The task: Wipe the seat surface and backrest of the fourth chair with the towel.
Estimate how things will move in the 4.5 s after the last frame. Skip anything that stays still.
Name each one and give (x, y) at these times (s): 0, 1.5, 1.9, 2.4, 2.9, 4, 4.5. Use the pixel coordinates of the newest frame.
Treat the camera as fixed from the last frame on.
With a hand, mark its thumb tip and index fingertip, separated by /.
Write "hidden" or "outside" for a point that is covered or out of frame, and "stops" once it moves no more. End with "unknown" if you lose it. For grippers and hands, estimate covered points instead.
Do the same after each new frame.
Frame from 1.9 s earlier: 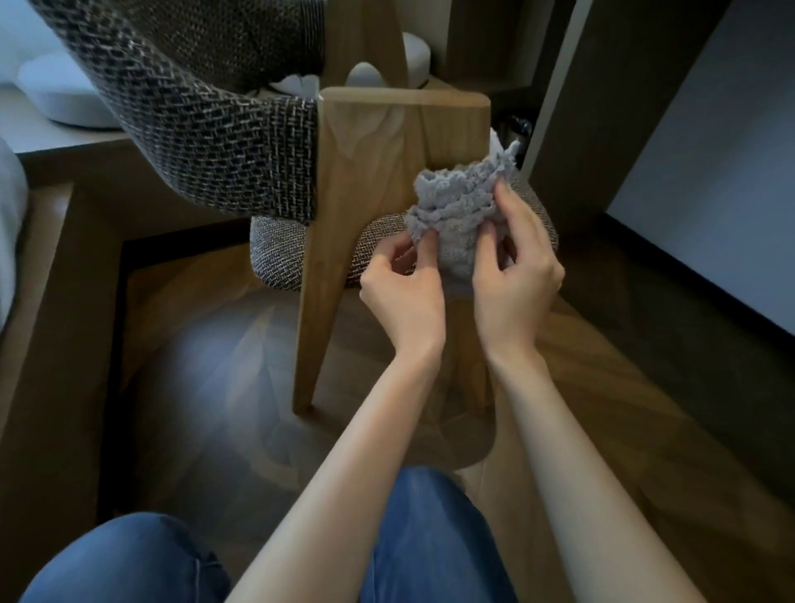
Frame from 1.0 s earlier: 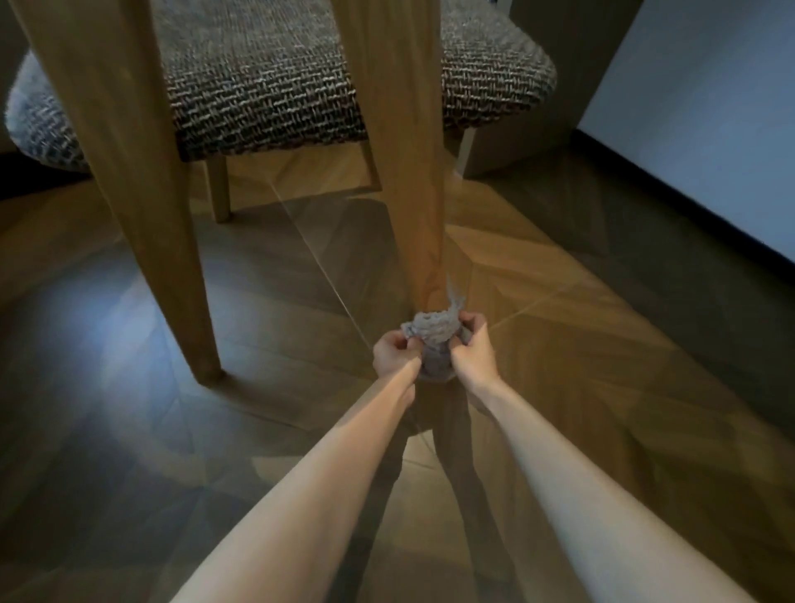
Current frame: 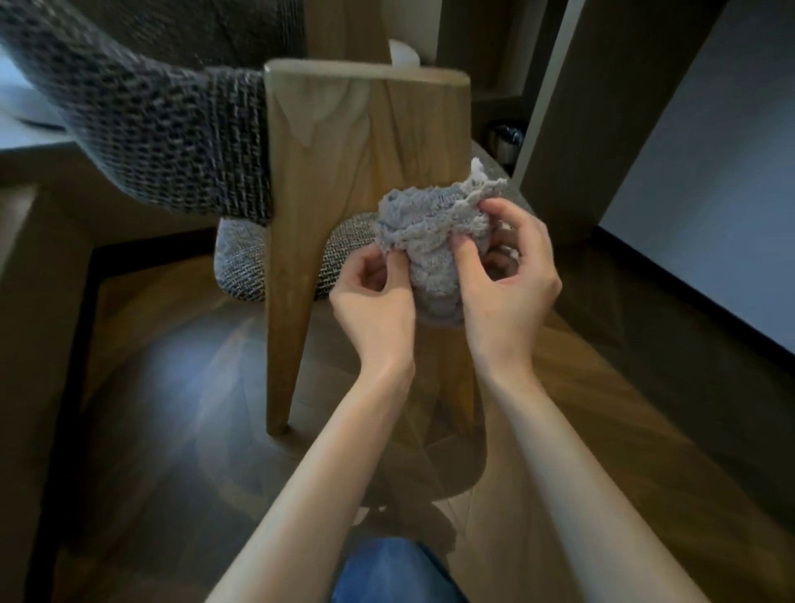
gray fluffy towel: (435, 239) (282, 143) (100, 103) outside outside (95, 154) (166, 166)
left hand: (391, 249)/(394, 249) (198, 161)/(201, 173) (11, 91)/(8, 94) outside outside (48, 157)/outside (132, 153)/(83, 145)
right hand: (463, 231)/(482, 201) (204, 99)/(235, 33) outside outside (60, 66)/outside (152, 216)/(109, 111) (196, 44)/(196, 30)

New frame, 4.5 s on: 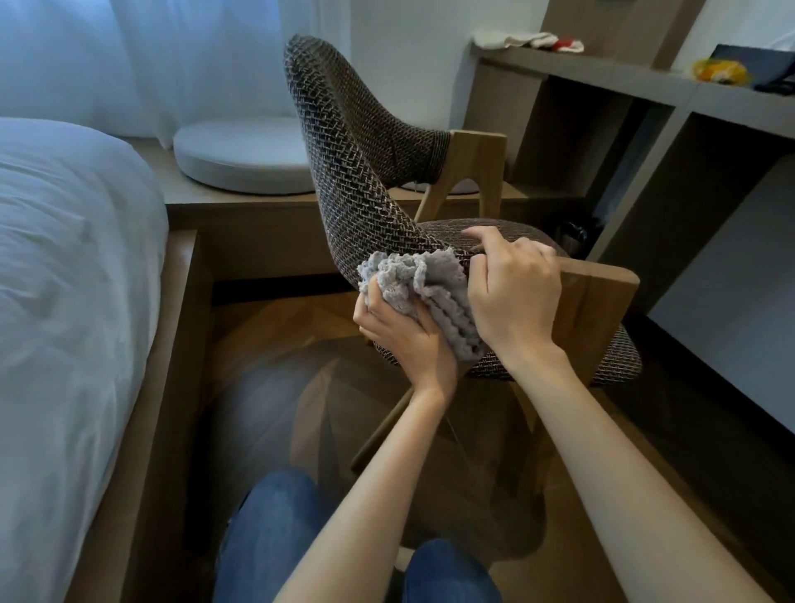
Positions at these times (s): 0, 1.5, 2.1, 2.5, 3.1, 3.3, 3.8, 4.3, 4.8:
gray fluffy towel: (425, 296) (296, 223) (331, 230) (322, 243) (318, 218) (330, 265) (357, 248) (361, 297) (485, 332)
woven fabric chair with wooden legs: (453, 261) (453, 261) (453, 261) (453, 261) (453, 261) (453, 261) (453, 261) (455, 270) (513, 268)
left hand: (411, 288)/(371, 274) (278, 207)/(256, 185) (314, 203)/(304, 193) (302, 202)/(297, 201) (309, 178)/(310, 184) (325, 226)/(329, 232) (345, 226)/(322, 224) (357, 251)/(323, 229) (510, 285)/(463, 232)
right hand: (484, 245)/(472, 228) (419, 194)/(401, 192) (414, 196)/(402, 196) (413, 199)/(403, 197) (411, 198)/(404, 199) (411, 198)/(404, 201) (417, 192)/(399, 201) (372, 243)/(428, 245) (555, 257)/(586, 256)

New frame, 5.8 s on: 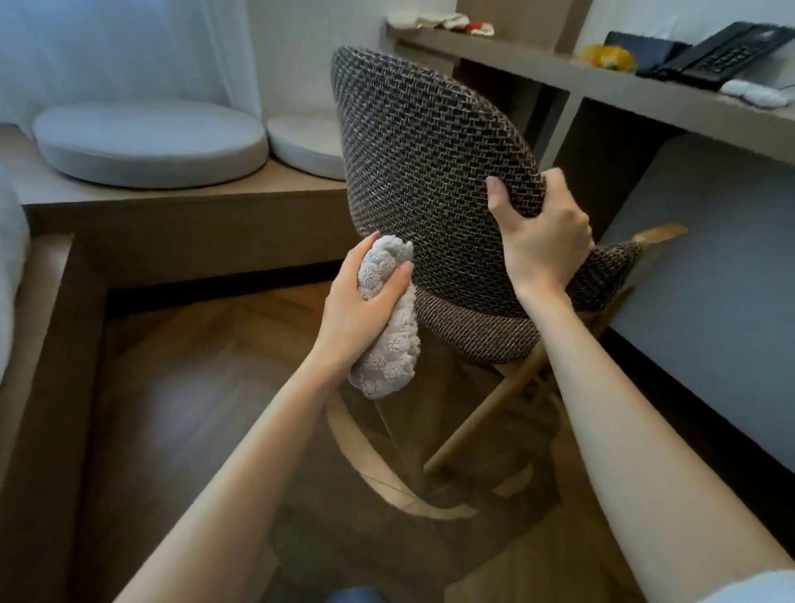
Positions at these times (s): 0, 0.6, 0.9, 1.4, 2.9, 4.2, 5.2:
gray fluffy towel: (389, 318) (332, 120) outside outside (180, 99) (207, 106) (323, 76)
woven fabric chair with wooden legs: (466, 236) (461, 263) stops
left hand: (411, 266)/(386, 233) (373, 35)/(351, 24) outside outside (200, 53)/(233, 62) (202, 51)/(233, 19) (288, 65)/(313, 31)
right hand: (493, 169)/(525, 198) (509, 191)/(534, 183) outside outside (244, 64)/(277, 54) (208, 97)/(218, 92) (318, 97)/(326, 43)

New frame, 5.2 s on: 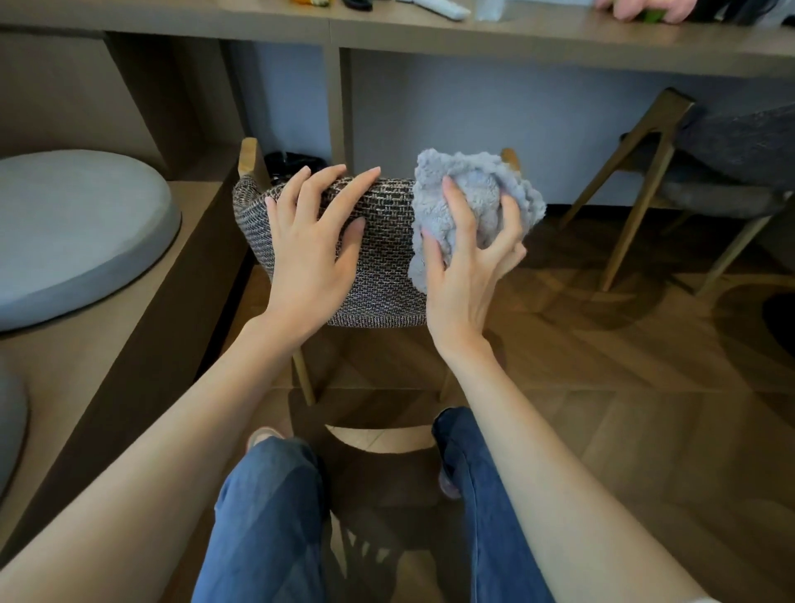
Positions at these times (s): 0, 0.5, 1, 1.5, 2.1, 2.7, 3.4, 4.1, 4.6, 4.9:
gray fluffy towel: (472, 211) (445, 201) (431, 279) (428, 313) (398, 249) (394, 264) (350, 233) (354, 309) (327, 276) (343, 329)
left hand: (351, 219)/(367, 170) (349, 217)/(365, 173) (340, 219)/(363, 173) (316, 287)/(310, 234) (335, 237)/(304, 210) (365, 278)/(368, 244) (315, 256)/(303, 211) (323, 319)/(324, 288) (293, 292)/(292, 260) (313, 333)/(314, 306)
right hand: (430, 227)/(451, 182) (412, 219)/(430, 189) (414, 291)/(415, 284) (410, 333)/(401, 311) (395, 275)/(392, 230) (406, 273)/(401, 251) (375, 240)/(360, 207) (369, 301)/(359, 291) (347, 291)/(330, 270) (368, 328)/(344, 311)

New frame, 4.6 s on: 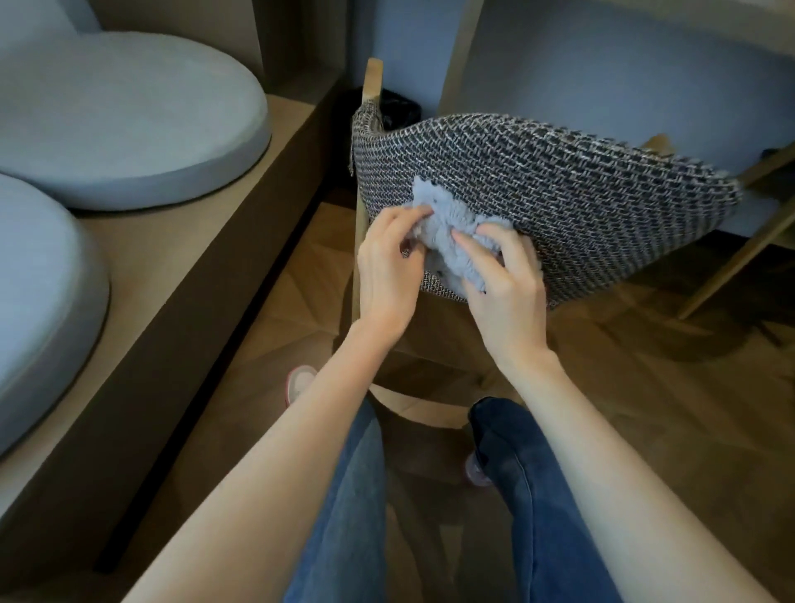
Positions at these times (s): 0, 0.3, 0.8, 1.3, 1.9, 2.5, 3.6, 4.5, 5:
gray fluffy towel: (455, 236) (443, 297) (438, 201) (412, 255) (388, 177) (381, 209) (364, 201) (358, 178) (402, 265)
left hand: (411, 244)/(421, 209) (409, 293)/(416, 264) (391, 205)/(380, 169) (378, 259)/(377, 234) (383, 186)/(373, 163) (375, 217)/(353, 192) (341, 178)/(343, 163) (337, 141)/(343, 134) (377, 224)/(368, 214)
right hand: (473, 258)/(462, 230) (471, 303)/(451, 278) (442, 220)/(429, 188) (425, 288)/(400, 250) (424, 224)/(412, 174) (409, 258)/(397, 222) (403, 235)/(391, 193) (404, 236)/(390, 198) (437, 259)/(426, 216)

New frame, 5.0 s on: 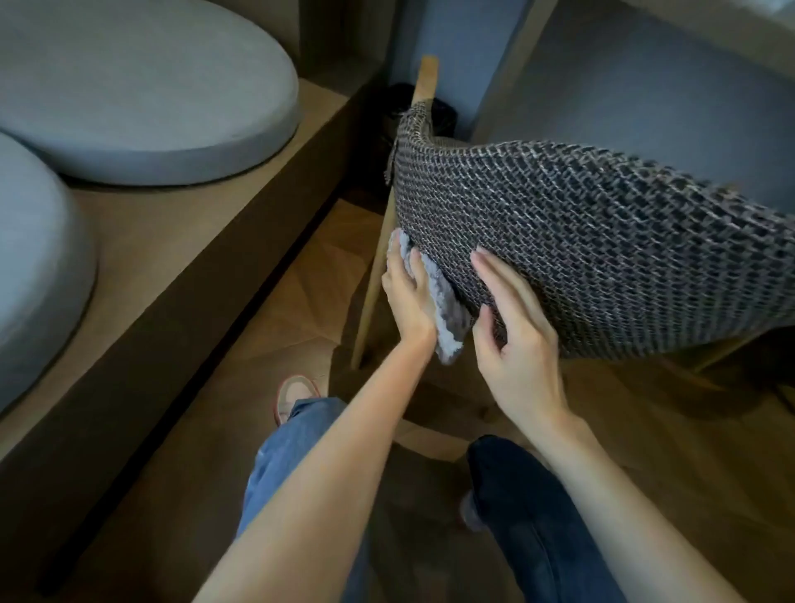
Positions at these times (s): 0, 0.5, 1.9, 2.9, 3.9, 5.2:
gray fluffy towel: (435, 296) (632, 377) outside (669, 353) (640, 369) (668, 360)
left hand: (415, 247)/(404, 232) (615, 324)/(530, 307) (660, 251)/(754, 207) (659, 257)/(760, 202) (766, 272)/outside outside
right hand: (486, 304)/(483, 252) (662, 411)/(698, 364) outside (622, 369)/(675, 348) (626, 364)/(670, 363) (686, 360)/(687, 357)

